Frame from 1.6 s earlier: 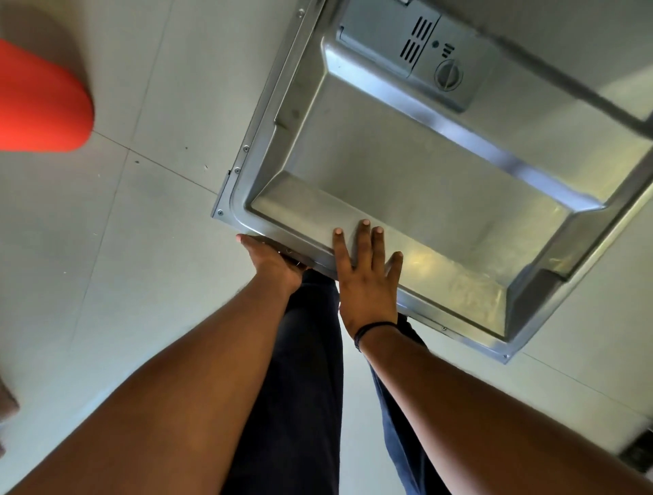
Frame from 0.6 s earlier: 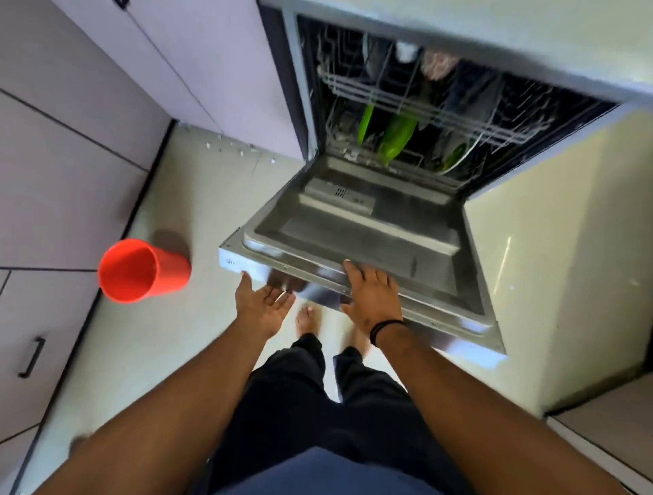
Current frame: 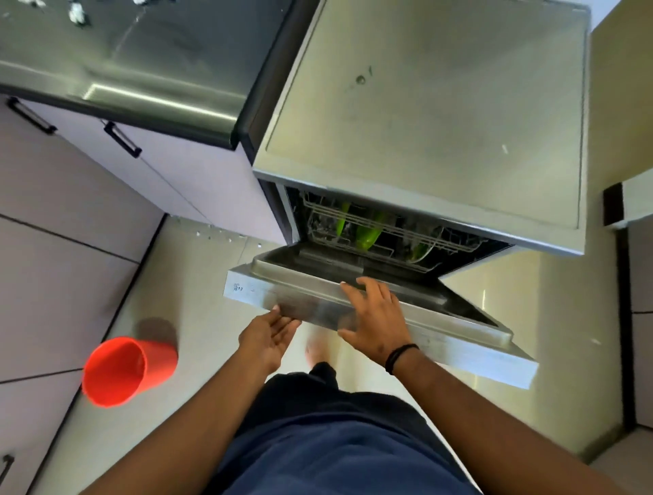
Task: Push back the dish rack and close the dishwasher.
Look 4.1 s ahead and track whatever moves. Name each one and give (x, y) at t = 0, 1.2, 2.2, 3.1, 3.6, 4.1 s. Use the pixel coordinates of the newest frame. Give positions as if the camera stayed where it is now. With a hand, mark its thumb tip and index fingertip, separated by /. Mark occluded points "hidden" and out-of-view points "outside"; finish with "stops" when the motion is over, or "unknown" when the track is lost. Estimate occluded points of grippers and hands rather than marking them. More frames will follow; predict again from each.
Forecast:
silver dishwasher door: (377, 301) (402, 230) (398, 228) (387, 233) stops
left hand: (283, 307)/(287, 314) (335, 182)/(323, 208) (349, 197)/(346, 167) (323, 208)/(333, 177) (325, 197)/(335, 172) (329, 198)/(334, 176)
right hand: (338, 330)/(344, 284) (410, 238)/(422, 184) (420, 224)/(430, 186) (460, 240)/(478, 223) (465, 237)/(483, 219) (441, 225)/(469, 224)

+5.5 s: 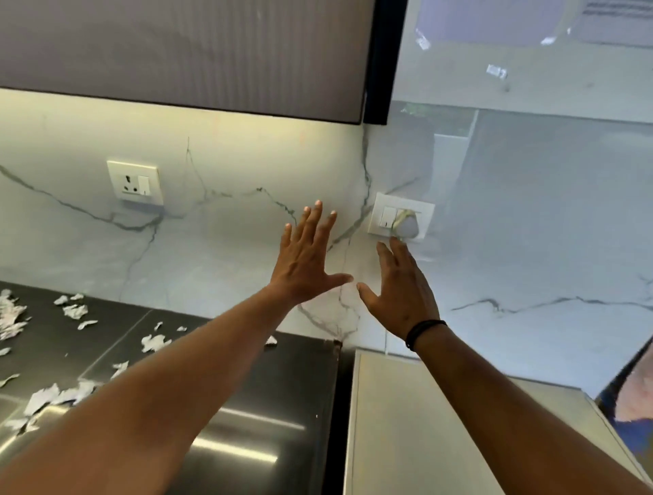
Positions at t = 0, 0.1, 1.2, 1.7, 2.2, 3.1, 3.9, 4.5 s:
left hand: (353, 278)/(330, 211) (349, 261)/(329, 194) (337, 257)/(344, 179) (335, 258)/(342, 180) (360, 256)/(347, 209) outside outside outside
right hand: (355, 282)/(380, 244) (352, 272)/(376, 233) (366, 260)/(376, 230) (367, 262)/(370, 229) (378, 357)/(376, 335) outside outside outside

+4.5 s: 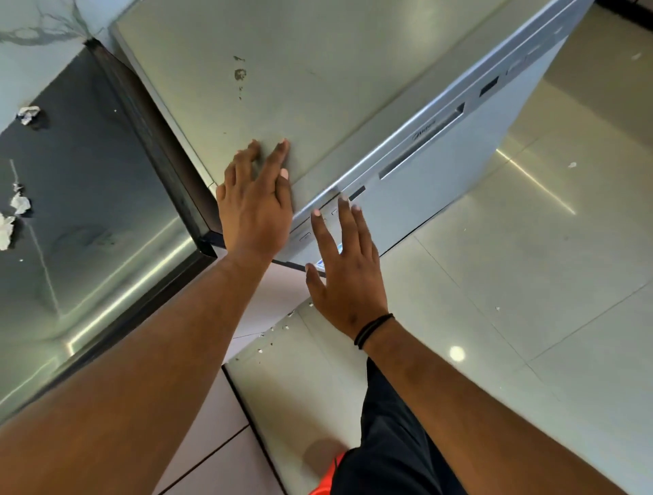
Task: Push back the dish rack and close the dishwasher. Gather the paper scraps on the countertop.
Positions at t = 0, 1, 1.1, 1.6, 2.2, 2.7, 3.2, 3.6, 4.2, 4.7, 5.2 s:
left hand: (278, 170)/(278, 141) (275, 171)/(272, 144) (276, 172)/(272, 144) (276, 171)/(270, 143) (274, 171)/(262, 146) (274, 172)/(271, 147) (275, 173)/(271, 147) (275, 172)/(270, 146) (275, 174)/(269, 148) (274, 174)/(267, 149) (257, 168)/(259, 145)
right hand: (311, 265)/(322, 211) (316, 292)/(310, 239) (318, 290)/(310, 238) (319, 285)/(308, 237) (375, 265)/(374, 210) (373, 251)/(366, 199) (371, 251)/(366, 199) (365, 253)/(365, 199) (364, 255)/(358, 196) (332, 230)/(330, 231) (259, 187)/(281, 197)

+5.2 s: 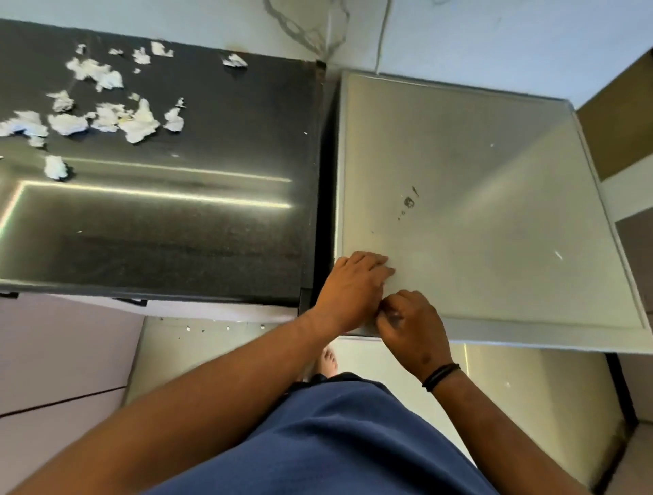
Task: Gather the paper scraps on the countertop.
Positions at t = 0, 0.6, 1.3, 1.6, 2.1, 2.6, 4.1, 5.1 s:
small white paper scrap: (55, 167) (55, 167) (16, 160) (29, 191) (43, 207) stops
large flat white paper scrap: (140, 122) (140, 122) (140, 122) (140, 122) (127, 120) (86, 167) (23, 179) (23, 179)
left hand: (380, 284)/(391, 267) (226, 269)/(219, 251) (55, 225)/(37, 203) (36, 202)/(18, 186) (29, 193)/(18, 192) (30, 192)/(18, 190) (36, 193)/(20, 190) (39, 195)/(20, 189)
right hand: (381, 309)/(383, 321) (283, 258)/(282, 251) (55, 189)/(42, 155) (64, 197)/(68, 194) (108, 153)/(111, 141) (93, 184)/(88, 174) (98, 157)/(118, 130) (66, 193)/(90, 183)

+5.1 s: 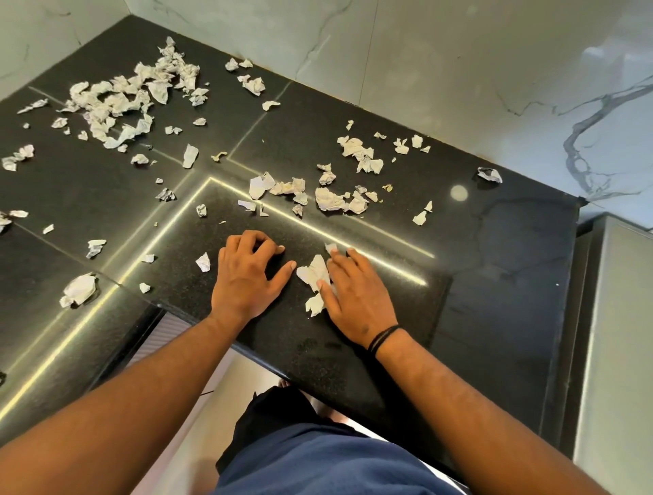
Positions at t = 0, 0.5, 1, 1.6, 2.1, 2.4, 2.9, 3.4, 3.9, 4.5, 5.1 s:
round crumpled paper scrap: (329, 200) (329, 200) (329, 200) (329, 200) (329, 200) (329, 200) (329, 200) (329, 200) (329, 200) (329, 200) (331, 240)
small torn paper scrap: (419, 217) (419, 217) (421, 215) (371, 239) hidden hidden hidden hidden hidden hidden hidden
right hand: (321, 281)/(331, 265) (337, 244)/(352, 223) (377, 242)/(402, 220) (388, 226)/(417, 204) (351, 231)/(364, 209) (344, 239)/(359, 220) (359, 205)/(378, 183) (347, 215)/(357, 191) (344, 241)/(348, 231) (328, 236)/(338, 224) (340, 241)/(341, 238)

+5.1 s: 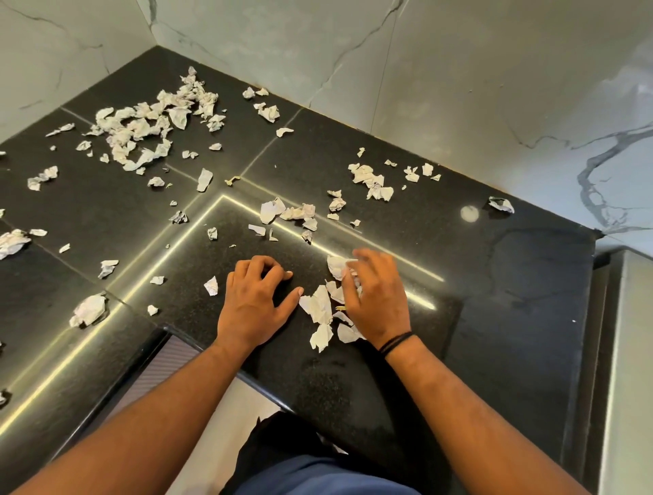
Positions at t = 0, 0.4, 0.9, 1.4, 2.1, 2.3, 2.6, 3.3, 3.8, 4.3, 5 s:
round crumpled paper scrap: (340, 267) hidden hidden hidden (356, 296) stops
crumpled grey-white paper scrap: (501, 205) (501, 205) (501, 205) (501, 205) (501, 205) (501, 205) (501, 205) (501, 205) (464, 206) hidden hidden
left hand: (298, 289)/(283, 280) (298, 289)/(283, 279) (295, 289)/(281, 280) (291, 288)/(279, 275) (291, 284)/(280, 280) (288, 274)/(280, 281) (295, 265)/(292, 258) stops
right hand: (348, 270)/(349, 266) (330, 264)/(335, 250) (305, 263)/(303, 256) (275, 248)/(257, 239) (356, 254)/(345, 253) (352, 283)/(341, 278) (366, 270)/(363, 247) (394, 240)/(409, 224) (440, 219)/(452, 221) (364, 214)/(386, 190) (323, 235)/(332, 213)

